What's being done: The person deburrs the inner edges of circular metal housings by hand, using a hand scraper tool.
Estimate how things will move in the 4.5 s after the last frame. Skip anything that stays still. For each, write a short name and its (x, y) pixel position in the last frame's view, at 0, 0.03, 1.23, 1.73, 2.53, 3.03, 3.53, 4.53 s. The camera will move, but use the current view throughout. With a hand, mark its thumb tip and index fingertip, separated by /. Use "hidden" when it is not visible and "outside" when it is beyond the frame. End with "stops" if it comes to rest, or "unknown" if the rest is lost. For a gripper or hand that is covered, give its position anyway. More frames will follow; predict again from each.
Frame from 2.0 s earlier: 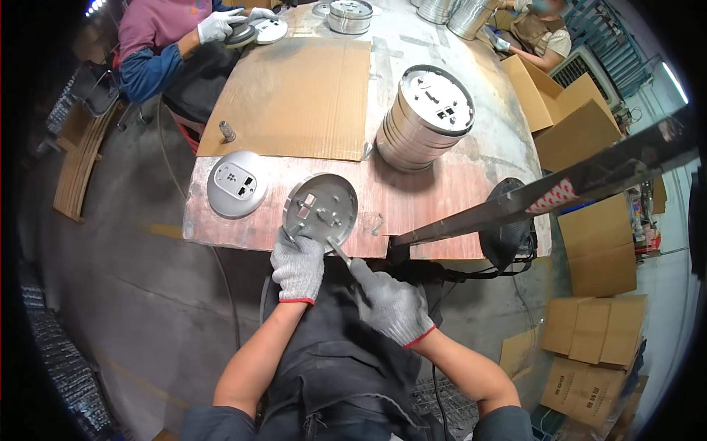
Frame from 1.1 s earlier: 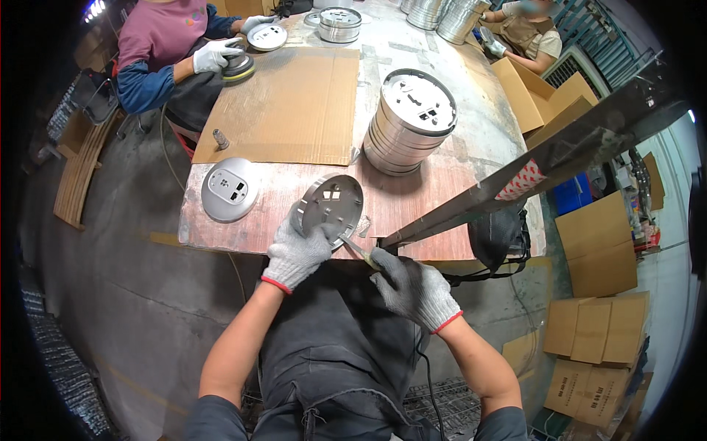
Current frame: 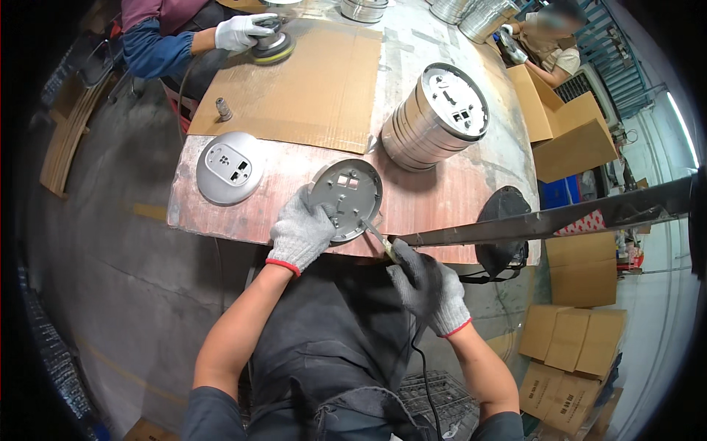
hand scraper tool: (382, 241) (382, 242) (379, 248) (373, 247) (379, 250) (396, 277) (391, 278) (392, 271)
circular metal housing: (346, 200) (346, 201) (349, 204) (350, 202) (341, 195) (450, 83) (457, 95) (457, 95)
circular metal housing: (230, 168) (230, 168) (230, 168) (230, 168) (230, 168) (230, 168) (230, 168) (291, 204)
left hand: (319, 207)/(314, 200) (317, 208)/(315, 200) (323, 210)/(324, 197) (323, 207)/(322, 198) (326, 194)/(311, 186) (417, 47)/(412, 37) (387, 51)/(388, 48) (270, 227)/(281, 204)
right hand: (393, 269)/(400, 245) (394, 269)/(400, 246) (394, 272)/(395, 247) (391, 272)/(393, 257) (385, 280)/(393, 255) (399, 302)/(407, 278) (394, 302)/(400, 279) (392, 296)/(401, 269)

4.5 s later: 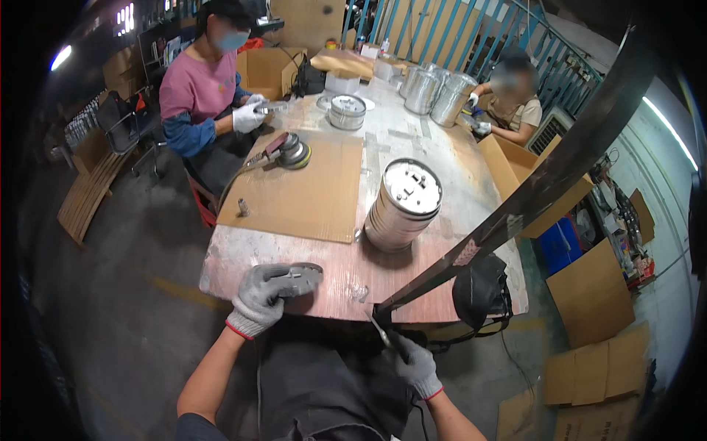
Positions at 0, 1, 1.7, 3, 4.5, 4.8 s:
hand scraper tool: (382, 333) (361, 317) (349, 321) (358, 308) (368, 312) (365, 312)
circular metal housing: (296, 280) (319, 298) (320, 291) (337, 279) (342, 282) (346, 282)
left hand: (281, 299)/(289, 281) (303, 305)/(301, 285) (307, 299)/(302, 275) (315, 290)/(321, 271) (313, 285)/(321, 252) (318, 289)/(326, 256)
right hand: (383, 353)/(391, 332) (376, 342)/(375, 320) (376, 345)/(366, 325) (374, 330)/(376, 317) (380, 332)/(384, 317) (379, 334)/(378, 316)

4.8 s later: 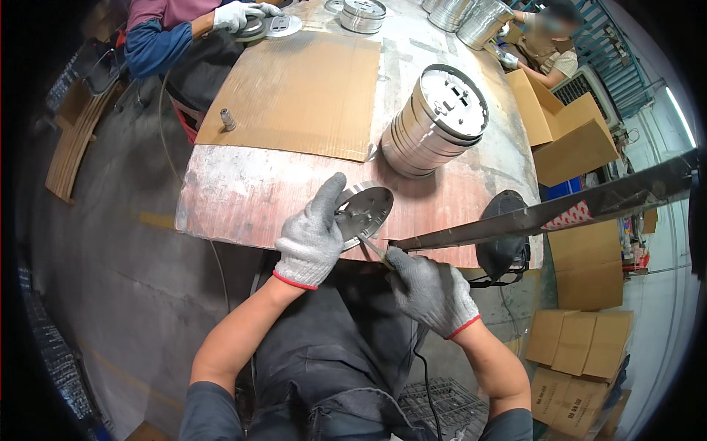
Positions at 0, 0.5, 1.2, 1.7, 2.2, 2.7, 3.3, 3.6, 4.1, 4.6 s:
hand scraper tool: (378, 251) (367, 247) (367, 254) (377, 251) (370, 248) (378, 249) (366, 251) (362, 248) (377, 250) (381, 251)
circular metal housing: (360, 216) (345, 205) (345, 205) (353, 212) (344, 201) (347, 210) (350, 208) (349, 213) (330, 243) (356, 228)
left hand: (320, 219)/(333, 178) (315, 202)/(318, 172) (320, 211)/(323, 177) (324, 212)/(331, 176) (318, 196)/(316, 172) (318, 194)/(318, 167) (317, 194)/(323, 170) (315, 189)/(314, 167) (315, 207)/(317, 171) (320, 207)/(331, 172)
right hand: (394, 281)/(394, 258) (388, 281)/(388, 258) (384, 281)/(388, 258) (394, 276)/(394, 250) (387, 273)/(391, 263) (387, 272)/(393, 253) (383, 275)/(388, 266) (378, 277)/(383, 269) (388, 275)/(392, 254) (395, 269)/(397, 253)

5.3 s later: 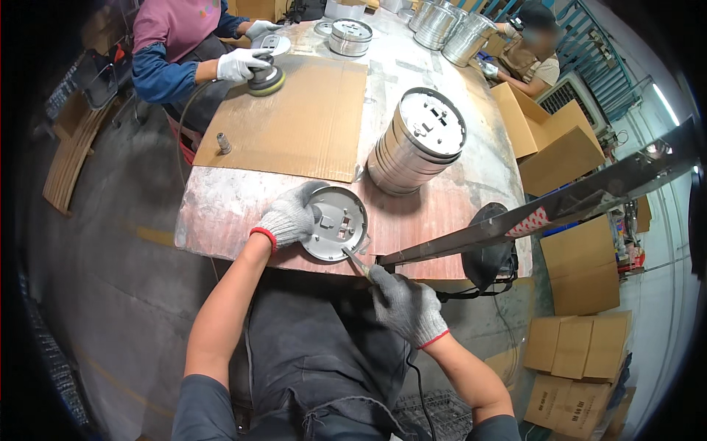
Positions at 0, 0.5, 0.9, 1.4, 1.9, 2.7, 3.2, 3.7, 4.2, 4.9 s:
hand scraper tool: (359, 263) (372, 280) (404, 298) (403, 302) (438, 273) (400, 182) (395, 163) (473, 270) (431, 368) (376, 258)
circular metal housing: (334, 224) (362, 202) (548, 140) (577, 176) (577, 176) (424, 87) (415, 70) (417, 72) hidden hidden
tall stack of metal housings: (413, 147) (413, 147) (413, 147) (413, 147) (413, 147) (405, 121) (399, 102) (403, 101) hidden hidden
left hand: (315, 212)/(319, 188) (299, 178)/(302, 148) (367, 62)/(365, 59) (324, 73)/(328, 58) (332, 241)/(338, 232) (361, 253)/(361, 247) (360, 254)/(360, 247) (362, 252)/(357, 249) (345, 233)/(354, 229) (402, 237)/(393, 231)
right hand: (378, 291)/(376, 274) (377, 305)/(384, 282) (405, 322)/(412, 304) (401, 324)/(406, 306) (424, 282)/(420, 275) (396, 161)/(396, 157) (392, 144)/(393, 139) (459, 279)/(468, 260) (410, 388)/(434, 367) outside

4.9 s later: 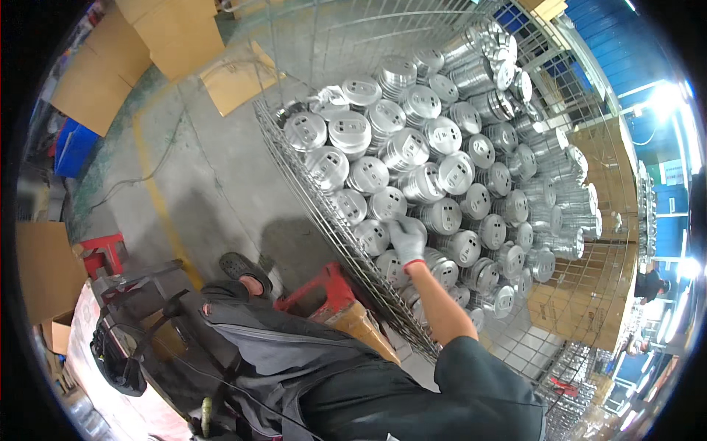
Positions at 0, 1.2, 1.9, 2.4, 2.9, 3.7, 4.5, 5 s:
hand scraper tool: (207, 415) (229, 404) (231, 407) (220, 404) (217, 405) (224, 398) (261, 435) outside
short stack of metal housings: hidden (398, 236) (402, 239) (400, 241) (393, 241) (403, 236) (195, 400) outside
circular metal housing: hidden hidden hidden hidden hidden hidden (190, 379) outside
left hand: (187, 434)/(186, 416) (204, 407)/(196, 402) (207, 410)/(203, 406) (200, 413)/(196, 407) (198, 410)/(193, 401) (207, 408)/(200, 400) (208, 416)/(184, 410) outside
right hand: (387, 226)/(387, 221) (394, 238)/(408, 236) (402, 233)/(422, 237) (400, 231)/(419, 235) (396, 232)/(411, 230) (399, 232)/(413, 221) (183, 384)/(158, 358) outside

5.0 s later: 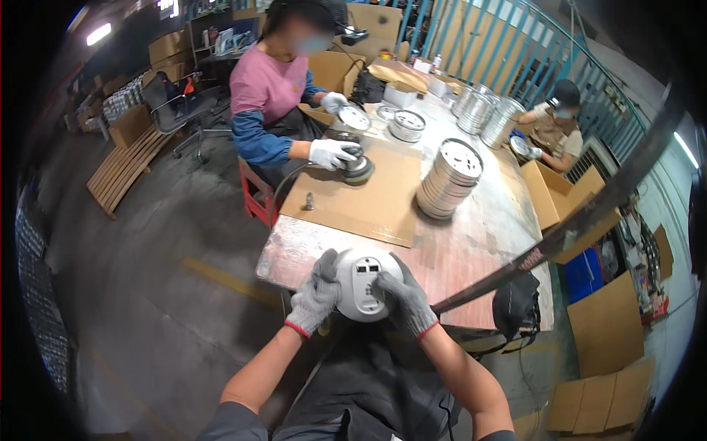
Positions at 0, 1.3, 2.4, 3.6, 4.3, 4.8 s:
hand scraper tool: (324, 326) (314, 304) (400, 306) (416, 323) (405, 323) (401, 317)
short stack of metal housings: (366, 284) (328, 240) (319, 249) stops
circular metal housing: (367, 283) (329, 235) (386, 283) stops
left hand: (340, 280)/(331, 255) (310, 246)/(304, 242) (369, 291)/(367, 277) (363, 287)/(365, 260) (367, 287)/(369, 254) (369, 283)/(367, 253)
right hand: (379, 279)/(386, 257) (340, 261)/(359, 233) (409, 343)/(417, 313) (430, 342)/(433, 326) (428, 356)/(421, 330) (413, 352)/(415, 327)

